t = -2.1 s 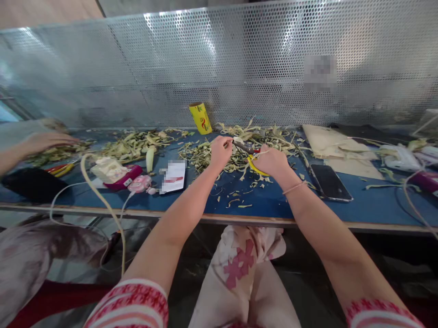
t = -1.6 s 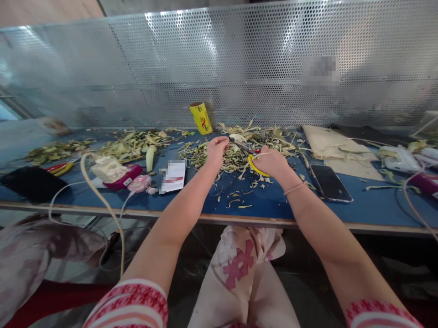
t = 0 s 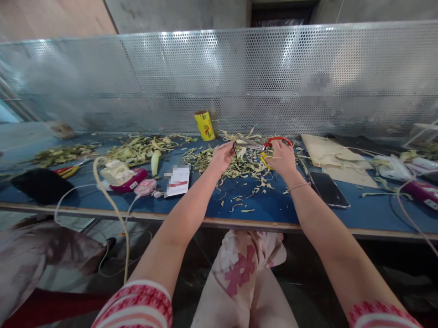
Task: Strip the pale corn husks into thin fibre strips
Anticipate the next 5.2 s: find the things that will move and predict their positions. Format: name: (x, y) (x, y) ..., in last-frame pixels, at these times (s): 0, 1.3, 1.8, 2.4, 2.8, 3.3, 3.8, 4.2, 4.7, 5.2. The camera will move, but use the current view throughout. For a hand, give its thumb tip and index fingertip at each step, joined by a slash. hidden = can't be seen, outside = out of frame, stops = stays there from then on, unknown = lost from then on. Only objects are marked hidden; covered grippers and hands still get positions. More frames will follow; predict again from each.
left hand: (233, 144)/(233, 142) (233, 144)/(231, 141) (233, 146)/(231, 144) (237, 148)/(233, 148) (237, 148)/(236, 148) stops

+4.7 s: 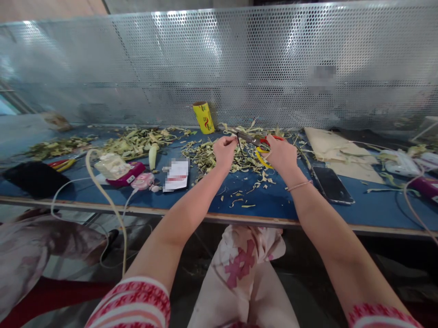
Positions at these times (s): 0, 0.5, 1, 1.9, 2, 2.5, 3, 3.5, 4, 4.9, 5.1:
scissors with red and yellow handles: (260, 144) (259, 144) (260, 143) (278, 143) (276, 142) (270, 140) (257, 146) (258, 145) stops
right hand: (262, 151)/(267, 143) (260, 151)/(267, 141) (261, 150)/(268, 139) (277, 149)/(284, 145) (275, 148)/(283, 144) (267, 148)/(274, 138) (253, 154)/(261, 142) (255, 154)/(262, 141) (256, 154)/(261, 141) (257, 149)/(265, 140) (258, 148)/(265, 139)

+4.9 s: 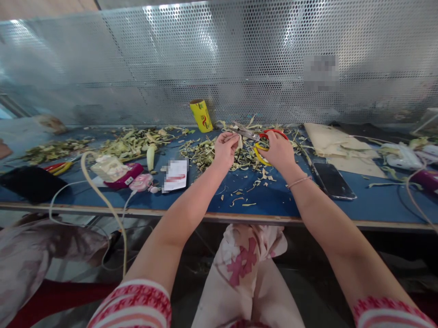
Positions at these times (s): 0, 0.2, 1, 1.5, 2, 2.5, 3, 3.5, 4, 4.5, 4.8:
scissors with red and yellow handles: (258, 139) (258, 139) (262, 138) (278, 155) (298, 157) stops
pale corn husk strip: (239, 140) (239, 140) (239, 139) (243, 133) (254, 140) (253, 139) (255, 139) (255, 147) (257, 145) (255, 142) (252, 142)
left hand: (238, 136)/(231, 135) (238, 136)/(231, 135) (238, 137)/(231, 136) (241, 143)/(240, 135) (250, 154)/(253, 145) (251, 141)/(249, 143) (256, 145)/(250, 143) (258, 149)/(247, 152) (259, 149)/(250, 148) (259, 146)/(252, 144) (258, 144)/(251, 139)
right hand: (256, 146)/(264, 136) (257, 145)/(265, 136) (259, 145)/(267, 140) (275, 147)/(276, 143) (255, 140)/(257, 144) (252, 142)/(258, 145) (255, 138)/(256, 144) (262, 133)/(262, 136) (259, 136)/(265, 136) (261, 137)/(261, 133) (271, 138)/(267, 126)

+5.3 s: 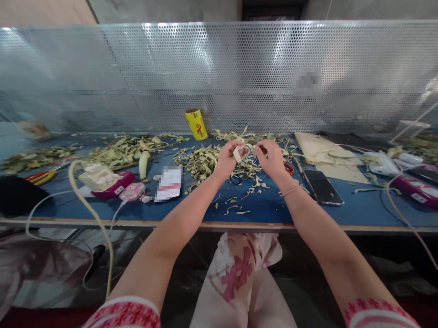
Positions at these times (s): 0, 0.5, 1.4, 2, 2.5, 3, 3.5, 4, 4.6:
pale corn husk strip: (241, 150) (243, 155) (248, 148) (237, 151) (239, 155) (241, 163) (240, 152) (240, 152) (243, 154)
left hand: (246, 149)/(243, 145) (247, 151)/(244, 147) (249, 151)/(247, 149) (242, 144)/(244, 149) (243, 147)/(246, 149) (247, 157)/(248, 153) (245, 148)/(245, 150) stops
right hand: (255, 147)/(256, 152) (244, 155)/(249, 160) (248, 155)/(249, 158) (242, 162)/(247, 166) (248, 154)/(247, 153) (242, 161)/(235, 161) (245, 158)/(242, 159) (246, 160)/(242, 158) (242, 159)/(239, 156)

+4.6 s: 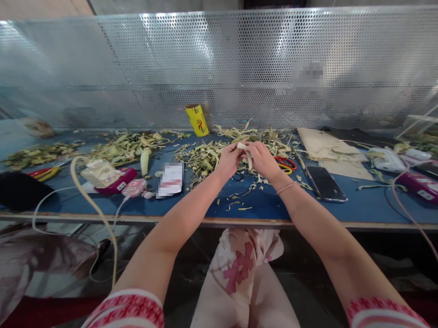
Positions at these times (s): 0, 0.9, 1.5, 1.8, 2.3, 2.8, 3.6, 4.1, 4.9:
left hand: (248, 145)/(248, 145) (254, 152)/(253, 153) (250, 146)/(247, 151) (243, 143)/(243, 145) (244, 148)/(243, 148) (255, 154)/(251, 155) (253, 151)/(248, 155) (246, 153)/(245, 151) (248, 154)/(247, 153)
right hand: (244, 155)/(241, 152) (248, 143)/(254, 148) (254, 143)/(256, 147) (253, 148)/(253, 152) (251, 146)/(255, 150) (252, 154)/(246, 146) (254, 153)/(245, 143) (251, 149)/(253, 155) unknown

